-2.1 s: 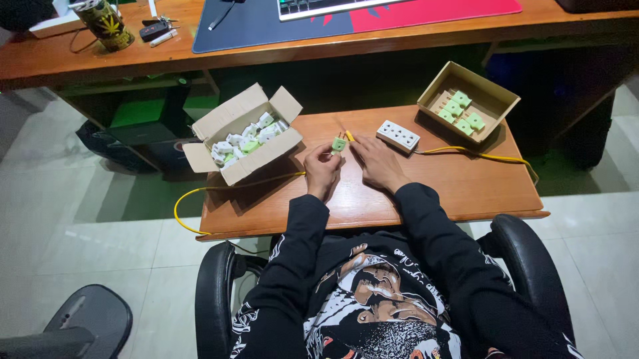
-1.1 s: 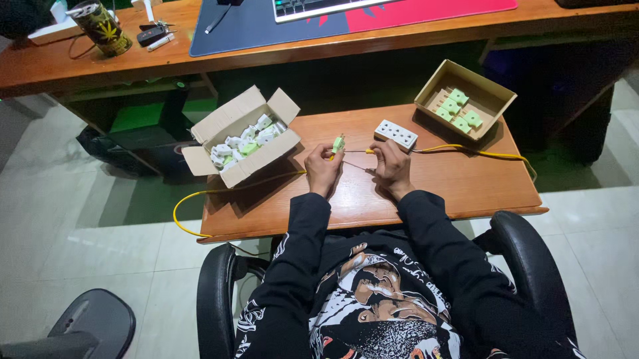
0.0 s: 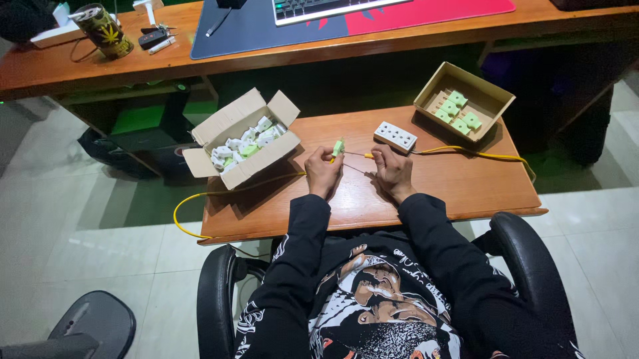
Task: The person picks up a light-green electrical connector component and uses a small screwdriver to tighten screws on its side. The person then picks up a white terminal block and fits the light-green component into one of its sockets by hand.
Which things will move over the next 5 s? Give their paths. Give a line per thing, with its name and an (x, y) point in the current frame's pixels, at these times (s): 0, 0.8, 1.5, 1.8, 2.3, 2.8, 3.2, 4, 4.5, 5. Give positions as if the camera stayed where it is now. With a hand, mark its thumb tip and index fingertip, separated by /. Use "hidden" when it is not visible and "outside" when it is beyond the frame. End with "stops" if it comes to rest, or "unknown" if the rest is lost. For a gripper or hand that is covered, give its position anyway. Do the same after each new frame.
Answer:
right hand: (372, 150)/(373, 151) (363, 159)/(366, 155) (367, 156)/(370, 155) (369, 155)/(371, 157) (368, 156)/(370, 147) (366, 158)/(371, 144) (361, 161)/(370, 144) (368, 157)/(370, 149) stops

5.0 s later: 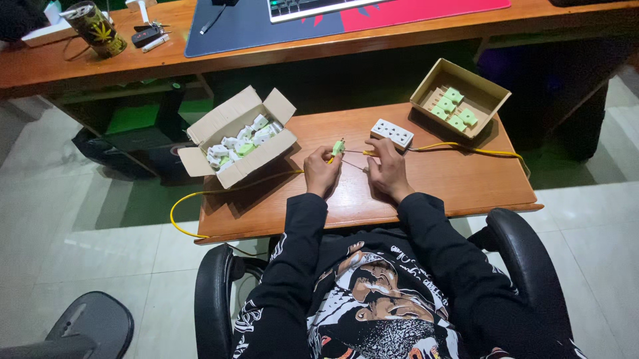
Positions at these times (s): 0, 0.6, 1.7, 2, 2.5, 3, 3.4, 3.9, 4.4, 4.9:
light-green plug body: (337, 148) (338, 148) (339, 138) (339, 137) (335, 138) (338, 139) (339, 138) (350, 166) stops
left hand: (339, 156)/(335, 148) (340, 156)/(335, 148) (335, 146)/(336, 137) (340, 144)/(336, 137) (335, 143)/(331, 136) (341, 144)/(342, 138) (336, 141)/(334, 132) (346, 166)/(349, 159) (349, 171)/(347, 163) (344, 172)/(341, 160)
right hand: (365, 157)/(365, 141) (369, 151)/(366, 141) (367, 153)/(365, 149) (369, 155)/(365, 151) (365, 155)/(363, 147) (364, 154)/(365, 145) (365, 153)/(365, 145) (366, 159)/(367, 147) (346, 176)/(347, 161) (358, 162)/(362, 150)

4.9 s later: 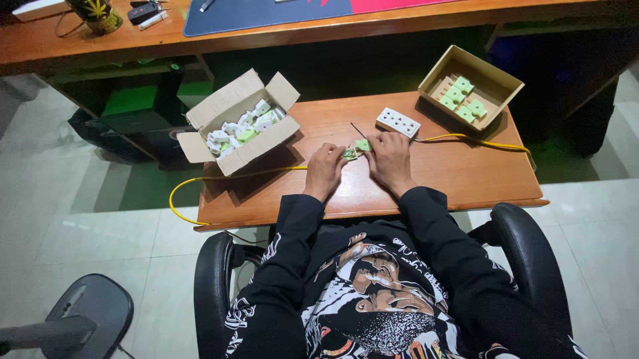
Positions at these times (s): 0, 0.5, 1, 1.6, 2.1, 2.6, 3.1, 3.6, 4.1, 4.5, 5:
small yellow-handled screwdriver: (361, 135) (369, 140) (376, 141) (367, 149) stops
left hand: (348, 161)/(345, 148) (340, 143)/(338, 135) (337, 137)/(338, 130) (339, 138)/(337, 129) (335, 136)/(337, 130) (335, 139)/(335, 133) stops
right hand: (363, 151)/(367, 138) (368, 154)/(369, 134) (379, 144)/(376, 136) (367, 150)/(368, 149) (366, 150)/(366, 149) (368, 152)/(369, 146) (365, 151)/(367, 147) (370, 150)/(370, 148) (369, 151)/(368, 149) (362, 155)/(364, 143) (369, 150)/(364, 147)

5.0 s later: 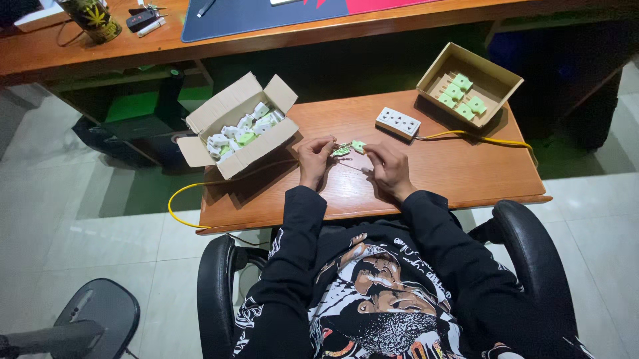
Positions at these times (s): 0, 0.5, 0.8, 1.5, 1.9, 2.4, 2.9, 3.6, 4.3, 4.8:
left hand: (334, 142)/(334, 139) (333, 139)/(333, 136) (335, 141)/(335, 137) (340, 137)/(337, 132) (339, 136)/(334, 126) (339, 141)/(337, 125) (337, 137)/(342, 131) (336, 139)/(335, 127) (336, 137)/(337, 132) (335, 138)/(335, 135)
right hand: (367, 150)/(362, 147) (362, 157)/(357, 149) (361, 158)/(359, 150) (378, 142)/(374, 137) (377, 143)/(374, 139) (375, 144)/(372, 140) (364, 149)/(363, 144) (363, 150)/(362, 145) (359, 156)/(358, 148) (364, 153)/(361, 148)

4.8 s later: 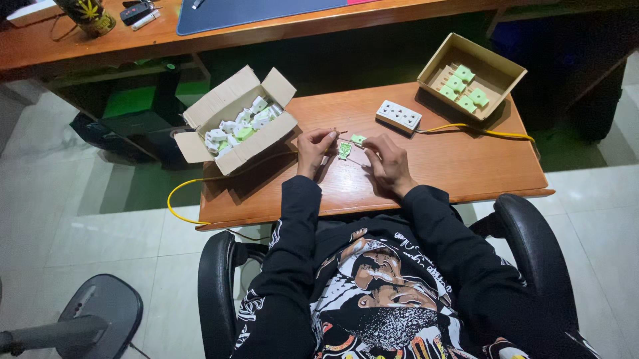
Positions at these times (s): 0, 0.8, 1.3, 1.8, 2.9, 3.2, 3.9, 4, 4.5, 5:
small yellow-handled screwdriver: (363, 147) (365, 143) (364, 145) (365, 145) (374, 138) (373, 140) (369, 140) stops
left hand: (336, 133)/(336, 130) (338, 134)/(337, 129) (338, 136)/(337, 126) (339, 137)/(337, 127) (335, 125)/(333, 119) (337, 137)/(335, 121) (350, 156)/(346, 133) (351, 156)/(348, 135) (348, 152)/(347, 137) (325, 126)/(321, 114)
right hand: (366, 148)/(362, 143) (368, 148)/(364, 134) (367, 146)/(361, 139) (365, 149)/(365, 136) (377, 138)/(375, 134) (373, 143)/(375, 137) (355, 152)/(358, 144) (355, 156)/(353, 147) (351, 167)/(350, 156) (358, 149)/(360, 145)

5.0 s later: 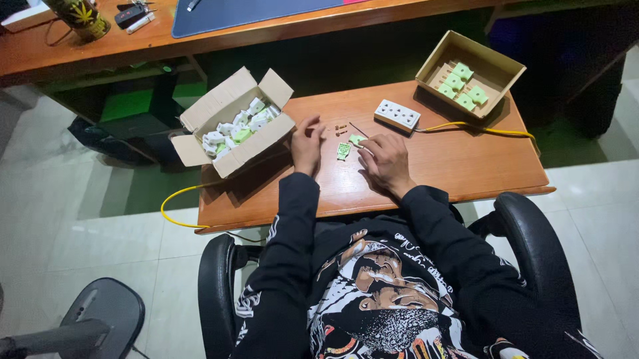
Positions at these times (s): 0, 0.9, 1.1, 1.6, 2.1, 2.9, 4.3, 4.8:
left hand: (324, 126)/(320, 114) (343, 128)/(340, 125) (344, 130)/(342, 128) (343, 139)/(342, 134) (338, 137)/(337, 132) (344, 142)/(345, 140) stops
right hand: (358, 148)/(359, 144) (358, 149)/(359, 145) (365, 146)/(367, 139) (384, 135)/(377, 124) (381, 137)/(372, 141) (377, 144)/(374, 142) (380, 137)/(380, 136) (380, 138)/(381, 135)

